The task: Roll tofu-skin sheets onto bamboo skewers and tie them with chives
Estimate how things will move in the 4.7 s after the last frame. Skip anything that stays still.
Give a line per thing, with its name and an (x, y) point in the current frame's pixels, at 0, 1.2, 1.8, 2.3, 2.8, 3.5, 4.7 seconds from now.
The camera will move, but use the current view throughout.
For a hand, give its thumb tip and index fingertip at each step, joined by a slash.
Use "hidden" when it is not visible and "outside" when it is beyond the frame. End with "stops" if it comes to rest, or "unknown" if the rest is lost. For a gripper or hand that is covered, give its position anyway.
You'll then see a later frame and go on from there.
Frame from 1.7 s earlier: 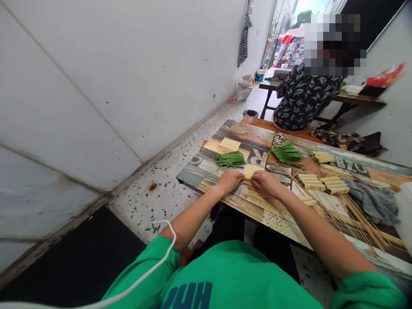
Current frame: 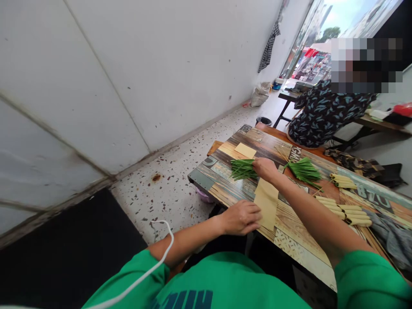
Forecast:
small bunch of green chives: hidden (253, 167) (258, 162) (266, 185) (267, 211) (264, 219) hidden
left hand: (261, 227)/(262, 219) (252, 167)/(250, 173) (255, 161)/(261, 162) (268, 185)/(266, 181) (265, 213)/(265, 215) (260, 228)/(262, 223) (262, 222)/(261, 220)
right hand: (254, 167)/(255, 169) (256, 169)/(257, 169) (257, 163)/(259, 165) (271, 188)/(270, 186) (270, 215)/(266, 215) (267, 226)/(262, 223) (266, 216)/(267, 221)

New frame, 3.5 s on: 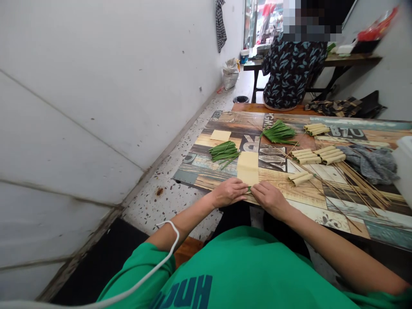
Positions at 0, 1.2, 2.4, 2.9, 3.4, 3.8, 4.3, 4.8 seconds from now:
left hand: (247, 197)/(250, 193) (246, 192)/(248, 191) (247, 187)/(243, 191) (248, 187)/(244, 189) (247, 185)/(245, 188) (248, 181)/(244, 187) (248, 179)/(244, 183) (249, 178)/(245, 179)
right hand: (252, 194)/(249, 193) (252, 186)/(254, 190) (250, 187)/(252, 190) (250, 186)/(254, 190) (251, 185)/(254, 188) (251, 184)/(251, 185) (251, 180)/(251, 181) (254, 178)/(252, 178)

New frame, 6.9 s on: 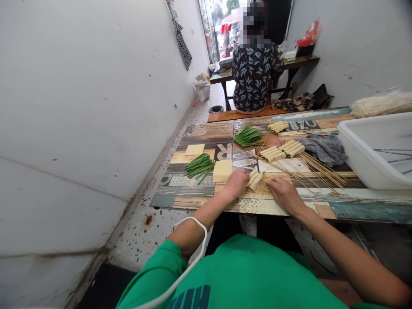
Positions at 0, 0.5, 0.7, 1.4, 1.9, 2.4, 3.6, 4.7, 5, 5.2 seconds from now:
pale yellow tofu-skin sheet: (252, 175) (268, 166) (269, 170) (264, 170) stops
bamboo skewer with tofu-skin rolls: (256, 181) (272, 171) (271, 174) (259, 176) stops
pale yellow tofu-skin sheet: hidden hidden hidden (222, 169) (221, 176) (223, 190) stops
small bunch of green chives: hidden hidden hidden hidden hidden hidden hidden (193, 173) (182, 178) (180, 181)
left hand: (247, 177)/(246, 183) (270, 181)/(264, 177) (271, 185)/(267, 174) (212, 182)/(215, 182) (219, 197)/(221, 186) (223, 209)/(224, 200) (191, 185)/(195, 181) (193, 169)/(196, 172) (180, 173)/(184, 180) (179, 176)/(181, 182)
right hand: (269, 185)/(266, 188) (285, 181)/(279, 179) (288, 181)/(284, 182) (227, 179)/(229, 180) (225, 189)/(229, 193) (206, 169)/(208, 169) (205, 167)/(206, 168) (197, 174)/(198, 177) (198, 170)/(199, 173) (202, 167)/(203, 168)

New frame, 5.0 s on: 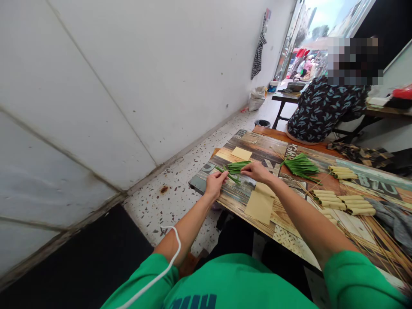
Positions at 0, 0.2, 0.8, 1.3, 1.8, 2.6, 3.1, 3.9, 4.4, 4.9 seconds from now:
small bunch of green chives: (228, 175) (225, 176) (231, 177) (233, 176) (239, 164) (231, 168) (242, 180) (248, 180) (255, 184) (259, 189)
right hand: (241, 175)/(240, 177) (244, 174)/(243, 175) (237, 176)/(237, 178) (233, 179)/(236, 178) (243, 181)/(245, 181) (261, 171)/(260, 175) (253, 182)/(245, 183) (245, 183)/(246, 188) (256, 187)/(256, 188) (262, 194)/(263, 197)

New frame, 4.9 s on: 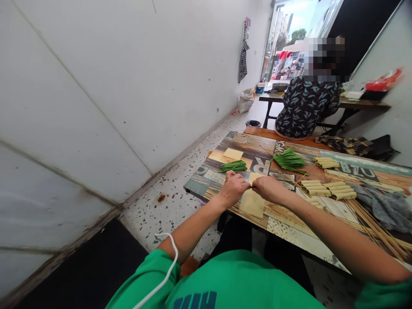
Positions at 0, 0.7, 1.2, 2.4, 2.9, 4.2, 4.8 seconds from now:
small bunch of green chives: (250, 185) (255, 185) (254, 193) (255, 210) (254, 210) hidden hidden
left hand: (252, 187)/(249, 194) (255, 187)/(260, 189) (254, 195)/(256, 191) (253, 214)/(252, 212) (252, 210)/(251, 211) stops
right hand: (254, 190)/(255, 193) (255, 182)/(258, 185) (256, 193)/(258, 194) (257, 213)/(255, 217) (256, 208)/(258, 214) stops

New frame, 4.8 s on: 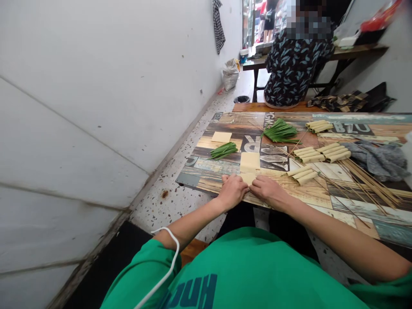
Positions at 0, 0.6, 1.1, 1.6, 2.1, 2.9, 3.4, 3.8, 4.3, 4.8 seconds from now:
pale yellow tofu-skin sheet: (300, 170) (300, 170) (300, 170) (300, 170) (300, 170) (300, 170) (300, 170) (298, 171) (296, 184) (288, 187)
bamboo skewer with tofu-skin rolls: (304, 174) (304, 174) (304, 174) (304, 174) (304, 174) (304, 174) (304, 174) (302, 175) (303, 189) (295, 192)
pale yellow tofu-skin sheet: (248, 179) (246, 180) (246, 179) (246, 177) (245, 177) (246, 176) (247, 174) (253, 177) (276, 174) (278, 173)
left hand: (249, 188)/(244, 192) (248, 187)/(244, 192) (246, 185)/(243, 190) (247, 186)/(245, 187) (242, 180)/(245, 177) (244, 177)/(244, 179) (247, 177)/(244, 179) (249, 179)/(247, 183) (271, 176)/(268, 178) (271, 175)/(268, 178)
right hand: (249, 190)/(253, 191) (249, 187)/(253, 191) (248, 185)/(253, 190) (247, 183)/(252, 187) (247, 182)/(249, 185) (247, 179)/(250, 181) (248, 177)/(248, 178) (303, 181)/(299, 182) (326, 203)/(316, 199) (318, 206)/(308, 202)

